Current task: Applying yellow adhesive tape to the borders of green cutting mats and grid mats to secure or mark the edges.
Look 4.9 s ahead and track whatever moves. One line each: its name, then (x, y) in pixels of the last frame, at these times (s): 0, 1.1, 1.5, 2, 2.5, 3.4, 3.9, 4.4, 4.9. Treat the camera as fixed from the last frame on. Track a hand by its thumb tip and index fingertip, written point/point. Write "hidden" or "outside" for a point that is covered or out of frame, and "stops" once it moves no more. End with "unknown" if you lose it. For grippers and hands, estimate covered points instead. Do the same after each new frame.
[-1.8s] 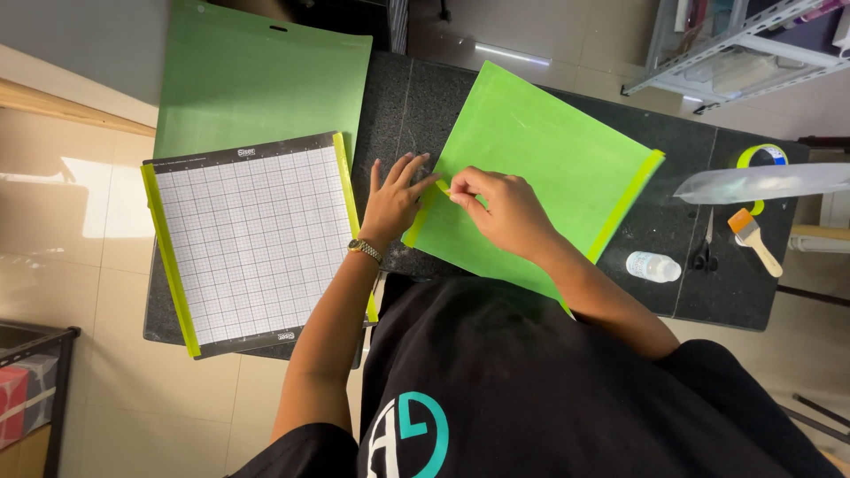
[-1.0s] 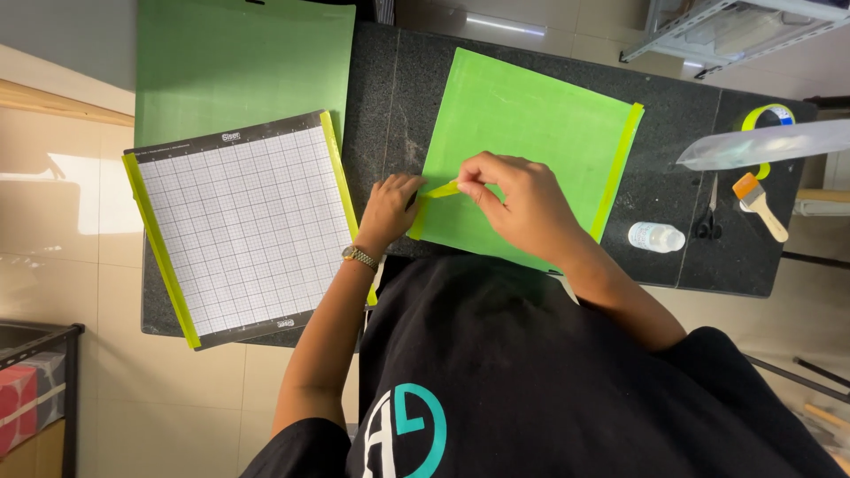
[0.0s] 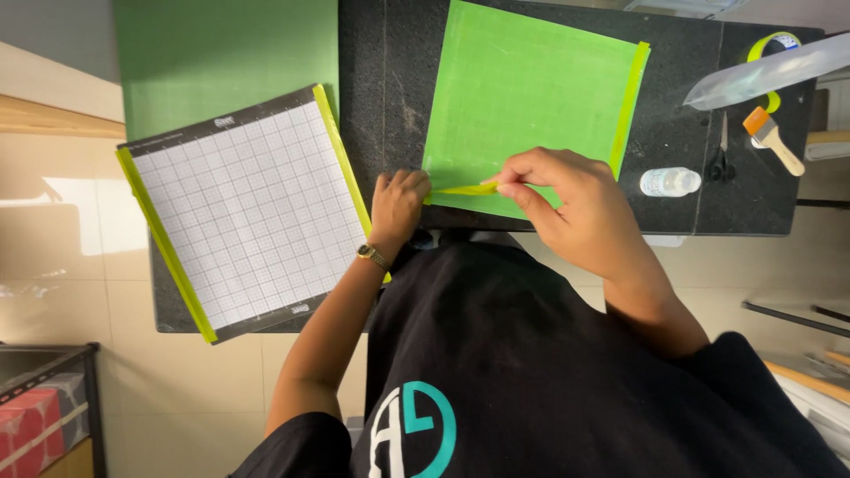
yellow tape strip: (462, 190) (511, 290) (473, 343) (309, 321) (301, 311) (296, 303) stops
left hand: (421, 189)/(427, 189) (407, 245)/(408, 237) (371, 345)/(368, 335) (225, 358)/(231, 354) (218, 336)/(221, 338) (206, 335)/(206, 336) stops
right hand: (508, 184)/(506, 190) (606, 346)/(620, 347) (558, 343)/(570, 351) (411, 280)/(419, 279) (400, 278)/(406, 278) (398, 270)/(403, 271) stops

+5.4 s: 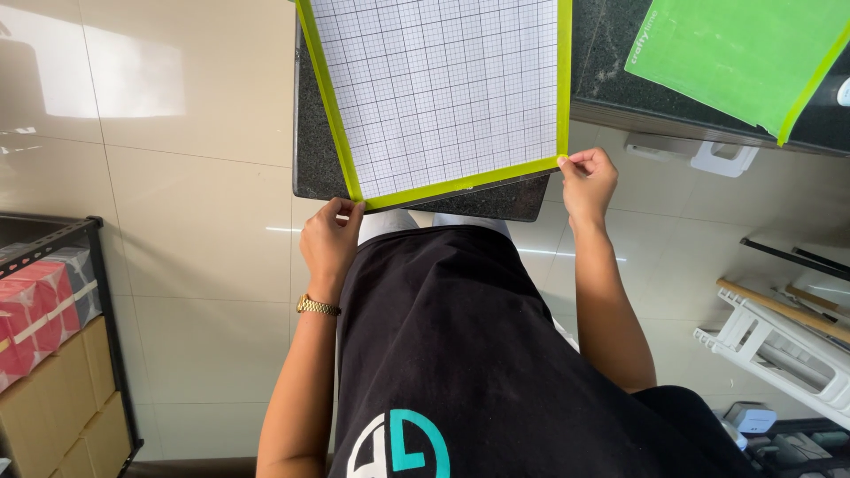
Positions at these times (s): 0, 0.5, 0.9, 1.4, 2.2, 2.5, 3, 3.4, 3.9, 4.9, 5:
left hand: (361, 207)/(355, 213) (361, 208)/(355, 213) (361, 207)/(356, 213) (359, 210)/(346, 221) (347, 193)/(321, 204) (421, 234)/(429, 193) (406, 237)/(402, 191) (411, 234)/(402, 190) (387, 227)/(381, 192) (541, 203)/(528, 206) (588, 213)/(568, 217)
right hand: (561, 160)/(568, 162) (559, 160)/(567, 161) (557, 158)/(565, 159) (557, 160)/(572, 152) (552, 164)/(569, 150) (436, 221)/(440, 187) (535, 187)/(550, 165) (503, 196)/(531, 168) (465, 205)/(500, 169) (651, 220)/(636, 233) (663, 230)/(654, 233)

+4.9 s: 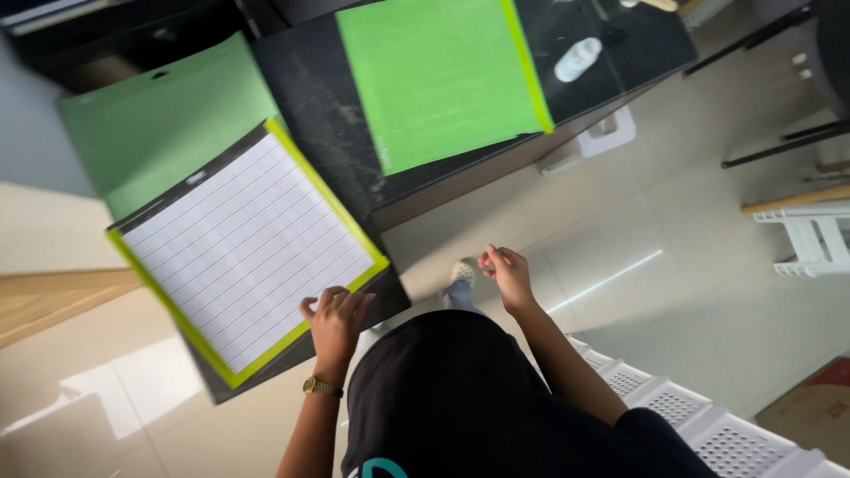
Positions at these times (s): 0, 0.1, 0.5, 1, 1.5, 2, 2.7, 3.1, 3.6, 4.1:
yellow tape strip: (527, 60) (527, 60) (527, 60) (527, 60) (527, 60) (527, 60) (514, 75) (513, 74) (497, 111) (522, 138)
left hand: (371, 296)/(364, 304) (412, 280)/(400, 292) (515, 257)/(519, 249) (461, 130)/(466, 108) outside outside/(468, 3) outside/(455, 2) (453, 12)/(458, 20) (440, 22)/(441, 30) outside/(450, 7)
right hand: (487, 247)/(487, 263) (511, 245)/(510, 251) (586, 213)/(587, 212) (575, 130)/(568, 138) (499, 17)/(497, 11) outside outside outside (497, 76)/(495, 79) (563, 162)/(561, 155)

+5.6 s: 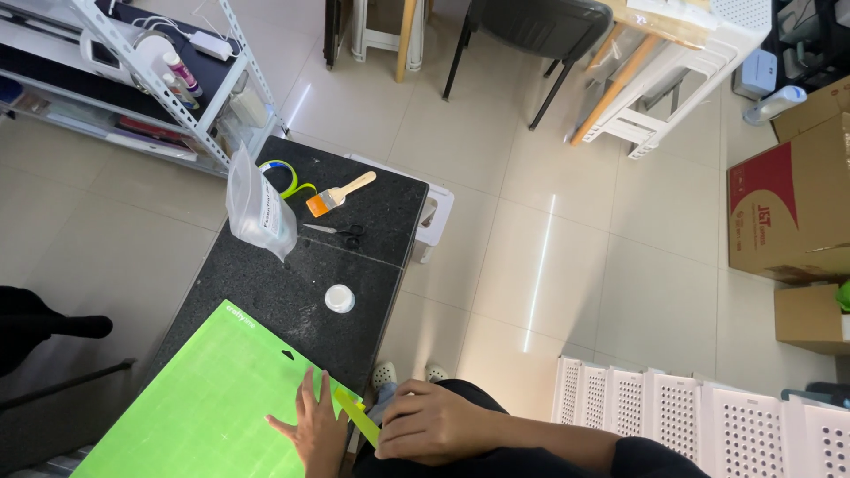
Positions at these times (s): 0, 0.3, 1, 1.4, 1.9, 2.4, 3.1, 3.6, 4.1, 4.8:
yellow tape strip: (359, 417) (360, 412) (382, 435) (408, 442) (447, 428) outside outside outside outside outside
left hand: (345, 414)/(325, 373) (338, 411)/(339, 386) (350, 406)/(357, 405) (370, 419)/(373, 427) (405, 466)/(389, 467) outside outside outside outside outside
right hand: (384, 453)/(377, 451) (382, 449)/(373, 446) (416, 475)/(405, 473) outside (540, 426)/(537, 430) outside outside outside outside outside

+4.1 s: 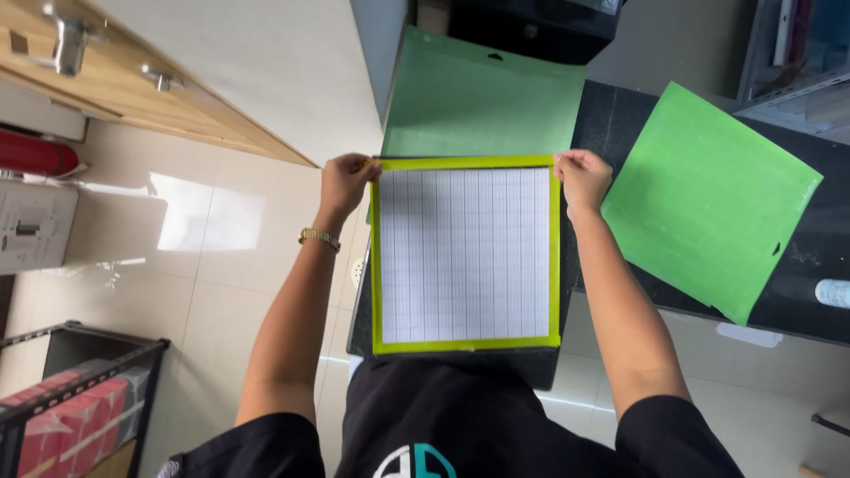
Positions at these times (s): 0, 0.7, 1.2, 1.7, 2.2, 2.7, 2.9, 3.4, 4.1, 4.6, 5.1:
left hand: (379, 168)/(378, 166) (379, 167)/(374, 164) (376, 170)/(374, 166) (376, 168)/(374, 165) (376, 167)/(376, 165) (377, 169)/(377, 166) (378, 171)/(377, 167) (378, 170)/(378, 168) (380, 172)/(376, 167) (376, 170)/(368, 160) (371, 158)/(346, 157)
right hand: (556, 159)/(561, 156) (550, 169)/(552, 164) (552, 169)/(554, 165) (552, 169)/(555, 166) (553, 169)/(556, 166) (553, 170)/(556, 167) (553, 169)/(555, 166) (552, 167)/(553, 163) (550, 169)/(560, 167) (553, 171)/(570, 170) (569, 169)/(580, 163)

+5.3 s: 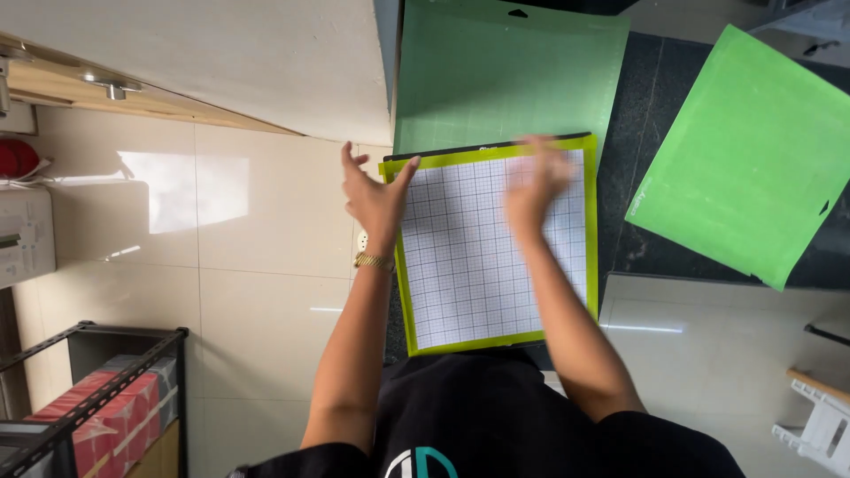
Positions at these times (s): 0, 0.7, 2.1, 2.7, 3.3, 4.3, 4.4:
bright green cutting mat: (749, 155) (749, 155) (701, 170) (695, 189) (807, 467) outside outside
left hand: (413, 162)/(350, 148) (408, 160)/(349, 144) (518, 310)/(509, 296) (532, 325)/(536, 315) (733, 393)/(747, 385) outside outside
right hand: (517, 172)/(521, 147) (532, 168)/(553, 137) (731, 297)/(742, 290) (725, 307)/(739, 288) outside outside outside

